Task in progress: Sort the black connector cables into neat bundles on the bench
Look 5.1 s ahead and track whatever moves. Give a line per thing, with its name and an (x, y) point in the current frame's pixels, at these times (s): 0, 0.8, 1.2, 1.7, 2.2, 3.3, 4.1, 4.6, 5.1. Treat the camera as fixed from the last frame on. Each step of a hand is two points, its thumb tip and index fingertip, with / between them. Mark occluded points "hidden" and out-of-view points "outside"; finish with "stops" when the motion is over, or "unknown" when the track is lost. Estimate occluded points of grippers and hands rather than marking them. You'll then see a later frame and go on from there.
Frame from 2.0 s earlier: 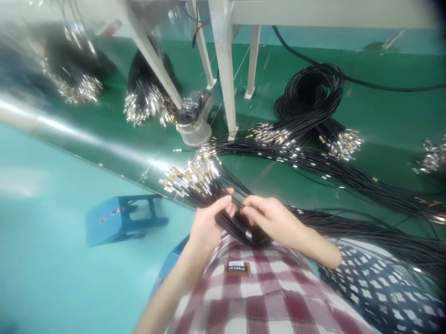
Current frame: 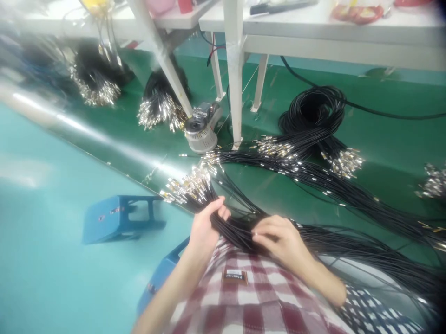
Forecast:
bundle of black connector cables: (215, 210) (204, 212) (211, 209) (215, 211) (213, 211) (212, 208) (209, 219) (204, 221) (210, 214)
black connector cable: hidden (225, 178) (248, 209) (240, 212) (247, 212) (238, 203) hidden hidden hidden
black connector cable: hidden hidden hidden hidden hidden hidden hidden (222, 194) (247, 215)
left hand: (224, 200)/(224, 202) (213, 203)/(214, 207) (221, 201)/(222, 201) (231, 207)/(228, 214) (224, 204)/(221, 210) (222, 200)/(224, 201) (213, 208)/(214, 207) (211, 208)/(210, 208) (221, 204)/(219, 210)
right hand: (253, 235)/(252, 235) (225, 176)/(226, 180) (257, 216)/(253, 216) (240, 212)/(237, 215) (255, 219)/(252, 217) (245, 211)/(243, 211) (252, 216)/(254, 216) (222, 194)/(224, 201) (253, 220)/(258, 231)

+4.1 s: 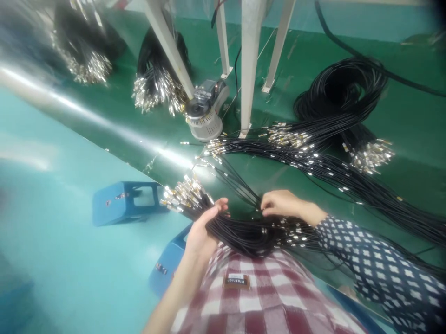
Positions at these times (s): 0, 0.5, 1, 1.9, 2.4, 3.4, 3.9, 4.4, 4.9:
black connector cable: hidden (227, 188) (257, 217) (259, 216) (224, 206) hidden hidden hidden hidden
black connector cable: hidden hidden hidden hidden hidden (249, 169) (267, 228) (258, 215) (239, 219)
left hand: (219, 208)/(220, 206) (217, 208)/(215, 208) (229, 207)/(226, 213) (227, 205)/(224, 210) (223, 205)/(227, 205) (222, 208)/(217, 218) (232, 210)/(227, 218) (227, 209)/(226, 204) (229, 207)/(226, 212)
right hand: (259, 214)/(261, 212) (227, 189)/(230, 195) (265, 225)/(268, 235) (269, 222)/(271, 219) (227, 204)/(229, 219) (249, 179)/(247, 180) (281, 235)/(274, 238) (263, 223)/(274, 234) (247, 222)/(253, 226)

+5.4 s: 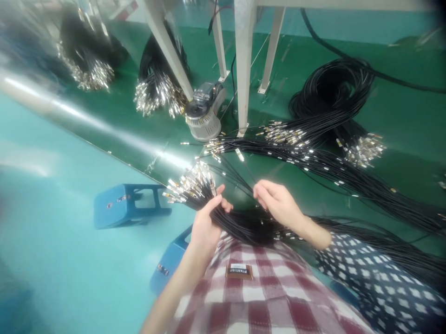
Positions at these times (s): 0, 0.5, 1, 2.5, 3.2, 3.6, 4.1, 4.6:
black connector cable: (251, 178) (229, 182) (259, 206) (251, 204) (248, 204) (247, 202) (223, 193) hidden
left hand: (222, 195)/(224, 187) (215, 197)/(217, 196) (220, 193)/(220, 189) (232, 198)/(230, 199) (235, 199)/(231, 205) (233, 197)/(228, 205) (223, 196)/(226, 196) (215, 194)/(214, 197)
right hand: (249, 191)/(250, 207) (229, 185)/(231, 186) (282, 217)/(274, 219) (258, 208)/(256, 209) (246, 209)/(243, 207) (250, 207)/(249, 210) (226, 197)/(228, 207) (229, 179)/(230, 181)

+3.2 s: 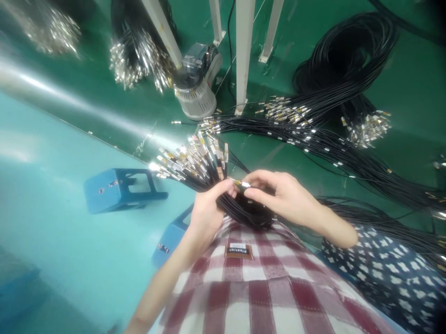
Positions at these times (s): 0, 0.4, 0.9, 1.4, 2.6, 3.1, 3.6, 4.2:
bundle of black connector cables: (215, 188) (215, 186) (208, 184) (205, 188) (211, 189) (204, 188) (203, 184) (213, 186)
black connector cable: (248, 186) (246, 185) (220, 175) hidden hidden hidden hidden hidden
black connector cable: hidden hidden hidden (225, 157) (252, 186) hidden hidden hidden
black connector cable: hidden hidden hidden hidden hidden (239, 165) (219, 151) (259, 193)
left hand: (234, 181)/(229, 188) (231, 179)/(226, 188) (220, 178)/(223, 178) (211, 176)/(211, 180) (220, 179)/(220, 174) (210, 177)/(213, 177) (209, 175)/(209, 177) (223, 177)/(223, 179)
right hand: (246, 191)/(243, 189) (249, 189)/(248, 193) (224, 179)/(225, 190) (225, 162)/(226, 164) (265, 193)/(262, 199) (238, 169)/(245, 183) (223, 151)/(222, 153) (270, 202)/(268, 213)

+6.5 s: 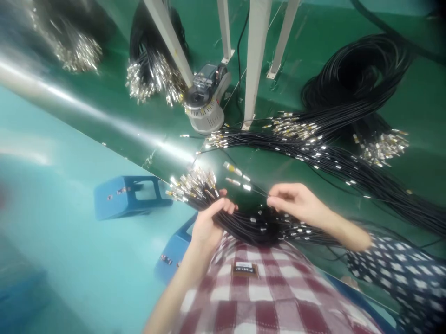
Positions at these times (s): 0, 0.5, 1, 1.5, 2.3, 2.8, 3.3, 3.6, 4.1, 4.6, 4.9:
bundle of black connector cables: (216, 210) (221, 211) (220, 208) (223, 207) (221, 207) (222, 208) (220, 208) (227, 209) (229, 211) (229, 215) (232, 215)
black connector cable: (261, 193) (271, 225) (280, 212) (269, 210) (251, 204) hidden hidden hidden hidden hidden hidden
black connector cable: (259, 187) (270, 218) (280, 206) (268, 204) (263, 200) (267, 197) (275, 189) (279, 216) (264, 217) (261, 217) (273, 223)
left hand: (225, 199)/(224, 195) (234, 201)/(233, 205) (232, 198)/(231, 195) (238, 198)/(236, 205) (234, 196)/(233, 207) (233, 198)/(234, 197) (232, 201)/(235, 199) (240, 200)/(241, 194) (248, 202)/(245, 213) (250, 207)/(249, 213) (258, 220)/(255, 212)
right hand: (265, 201)/(273, 207) (280, 233)/(283, 241) (290, 220)/(297, 234) (276, 213)/(278, 225) (256, 210)/(259, 220) (267, 203)/(269, 217) (265, 201)/(269, 217) (278, 231)/(299, 246) (266, 221)/(267, 224) (258, 216)/(256, 223) (267, 219)/(277, 237)

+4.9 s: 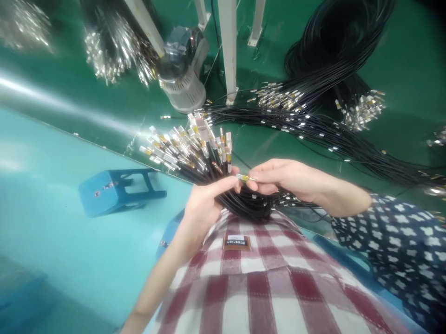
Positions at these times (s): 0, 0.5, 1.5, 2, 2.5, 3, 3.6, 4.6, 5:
bundle of black connector cables: (212, 178) (211, 177) (207, 172) (212, 171) (216, 170) (218, 170) (218, 175) (220, 175) (217, 177)
black connector cable: (252, 180) (257, 184) (240, 177) (246, 174) (248, 176) (252, 178) (253, 184) (255, 186) (272, 198)
left hand: (237, 178)/(235, 174) (245, 182)/(241, 182) (237, 173)/(232, 178) (245, 173)/(240, 180) (248, 173)/(240, 178) (253, 176)/(244, 181) (252, 182)/(244, 179) (253, 185)/(246, 177) (251, 185)/(243, 182)
right hand: (246, 176)/(257, 192) (244, 182)/(259, 193) (243, 176)/(246, 181) (249, 172)/(255, 182) (248, 172)/(258, 181) (243, 174)/(254, 181) (249, 184)/(257, 170) (255, 186)/(264, 172) (278, 203)/(276, 211)

